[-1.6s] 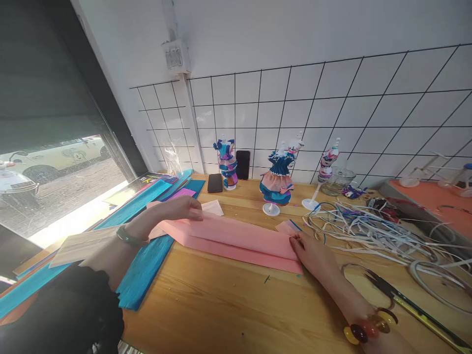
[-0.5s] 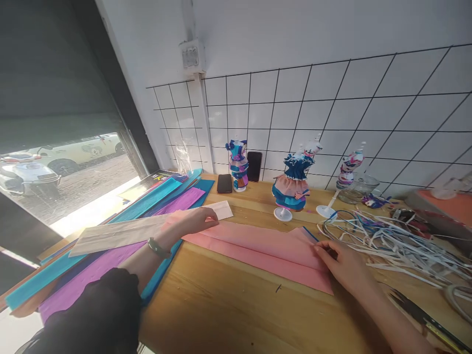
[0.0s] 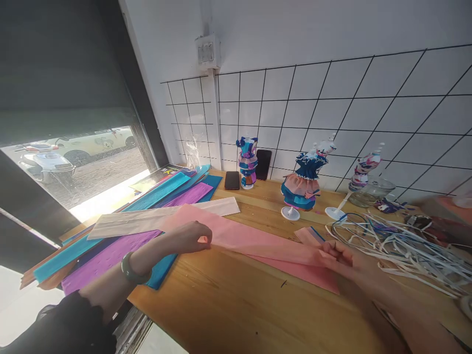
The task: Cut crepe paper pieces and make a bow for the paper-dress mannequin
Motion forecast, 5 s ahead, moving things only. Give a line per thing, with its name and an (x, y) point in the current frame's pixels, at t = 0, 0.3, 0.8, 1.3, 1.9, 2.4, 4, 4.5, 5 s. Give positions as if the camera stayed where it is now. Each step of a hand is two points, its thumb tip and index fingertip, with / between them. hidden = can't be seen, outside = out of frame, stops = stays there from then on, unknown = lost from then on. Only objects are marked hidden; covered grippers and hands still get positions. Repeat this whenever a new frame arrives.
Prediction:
long pink crepe paper strip: (247, 241) (250, 250) (250, 245) (245, 244) (249, 242) (248, 241) (242, 238) stops
left hand: (209, 245)/(209, 246) (211, 250)/(214, 251) (226, 257)/(226, 260) (227, 253)/(223, 254) (227, 242)/(222, 245) (228, 237)/(224, 240) (176, 222)/(174, 223) (177, 222)/(173, 224) (177, 222)/(176, 212)
right hand: (321, 255)/(322, 257) (318, 260)/(309, 262) (284, 286)/(286, 287) (292, 288)/(284, 291) (309, 271)/(314, 285) (311, 269)/(318, 284) unknown

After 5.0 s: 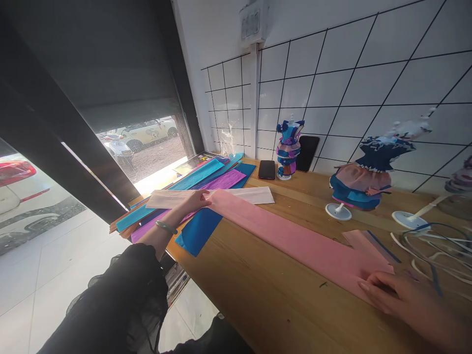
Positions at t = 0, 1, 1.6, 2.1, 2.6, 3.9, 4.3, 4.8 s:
long pink crepe paper strip: (274, 229) (277, 230) (279, 232) (279, 233) (279, 232) (292, 239) (278, 233) (278, 233)
left hand: (212, 203)/(211, 194) (212, 202)/(211, 194) (212, 202)/(211, 195) (212, 202)/(211, 194) (212, 203)/(217, 190) (278, 263)/(282, 230) (256, 246)/(254, 218) (230, 215)/(225, 199)
right hand: (359, 282)/(386, 308) (375, 293)/(396, 314) (383, 304)/(408, 325) (385, 306)/(404, 327) unknown

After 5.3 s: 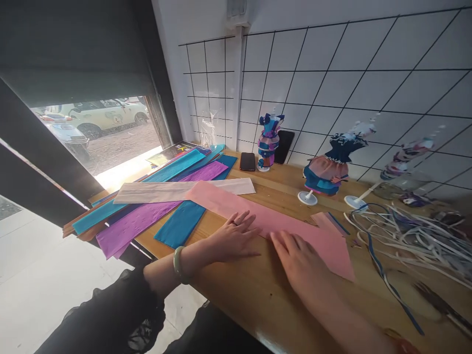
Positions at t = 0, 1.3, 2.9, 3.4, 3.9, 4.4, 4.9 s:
black and yellow cutting tools: (446, 309) (446, 309) (446, 309) (430, 303) (416, 298) (404, 294) (390, 286)
right hand: (292, 254)/(273, 237) (324, 301)/(333, 271) (332, 316)/(337, 279) (432, 310)/(416, 291) unknown

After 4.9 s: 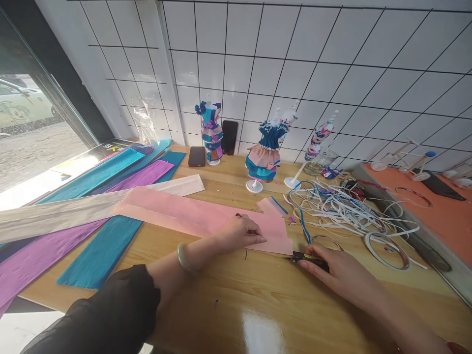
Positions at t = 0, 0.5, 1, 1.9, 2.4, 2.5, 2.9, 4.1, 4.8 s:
black and yellow cutting tools: (311, 261) (306, 262) (306, 262) (305, 264) (297, 260) (296, 260) (296, 261) (288, 260) (288, 261)
right hand: (301, 262)/(305, 260) (298, 264)/(302, 265) (299, 264)/(303, 267) (299, 267)/(301, 265) (290, 261)/(294, 260) (290, 261)/(293, 260) (291, 262)/(294, 262) (283, 260)/(287, 251) (286, 261)/(291, 252)

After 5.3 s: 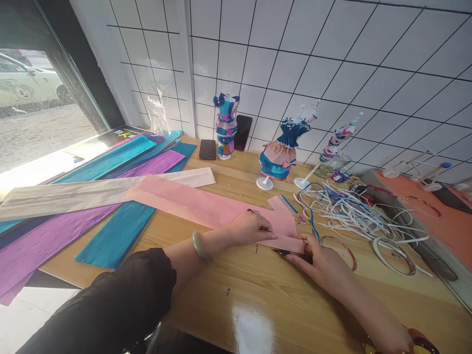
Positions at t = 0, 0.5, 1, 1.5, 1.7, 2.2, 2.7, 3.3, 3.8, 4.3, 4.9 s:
black and yellow cutting tools: (299, 256) (296, 255) (297, 255) (298, 256) (298, 257) (322, 268) (325, 283) (310, 269) (303, 259) (290, 253) (289, 251)
left hand: (277, 238)/(266, 239) (277, 239)/(265, 240) (277, 238)/(263, 239) (275, 238)/(264, 239) (276, 238)/(266, 240) (275, 237)/(264, 239) (268, 237)/(264, 234) (266, 235)/(259, 233) (265, 235)/(260, 233) (266, 235)/(266, 229) (266, 234)/(265, 232)
right hand: (290, 254)/(295, 241) (288, 254)/(292, 242) (289, 254)/(293, 241) (289, 254)/(292, 243) (289, 256)/(294, 241) (315, 273)/(317, 263) (317, 269)/(316, 290) (306, 273)/(305, 265) (297, 262)/(297, 256) (284, 255)/(283, 250) (283, 255)/(281, 249)

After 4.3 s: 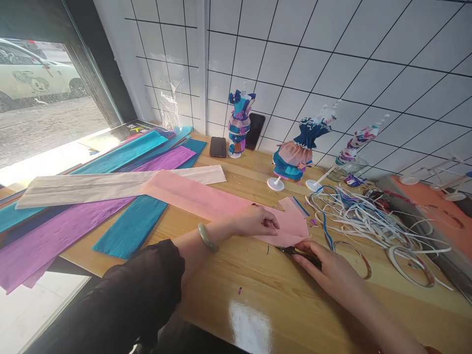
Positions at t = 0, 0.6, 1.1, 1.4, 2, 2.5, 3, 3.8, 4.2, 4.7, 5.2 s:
black and yellow cutting tools: (302, 256) (301, 254) (301, 254) (297, 253) (288, 250) (286, 250) (282, 248) (277, 248) (277, 247) (272, 246) (272, 245)
left hand: (278, 236)/(277, 231) (278, 235)/(277, 233) (277, 235)/(277, 233) (277, 234)/(277, 233) (275, 233)/(277, 232) (275, 233)/(277, 231) (275, 233)/(278, 231) (252, 228)/(250, 224) stops
right hand: (297, 258)/(295, 252) (295, 258)/(292, 251) (296, 259)/(292, 252) (292, 257)/(290, 250) (285, 254)/(283, 249) (283, 254)/(281, 249) (279, 251)/(276, 246) (274, 250)/(272, 244) (274, 251)/(271, 243) (269, 248)/(267, 243) (269, 248)/(268, 244)

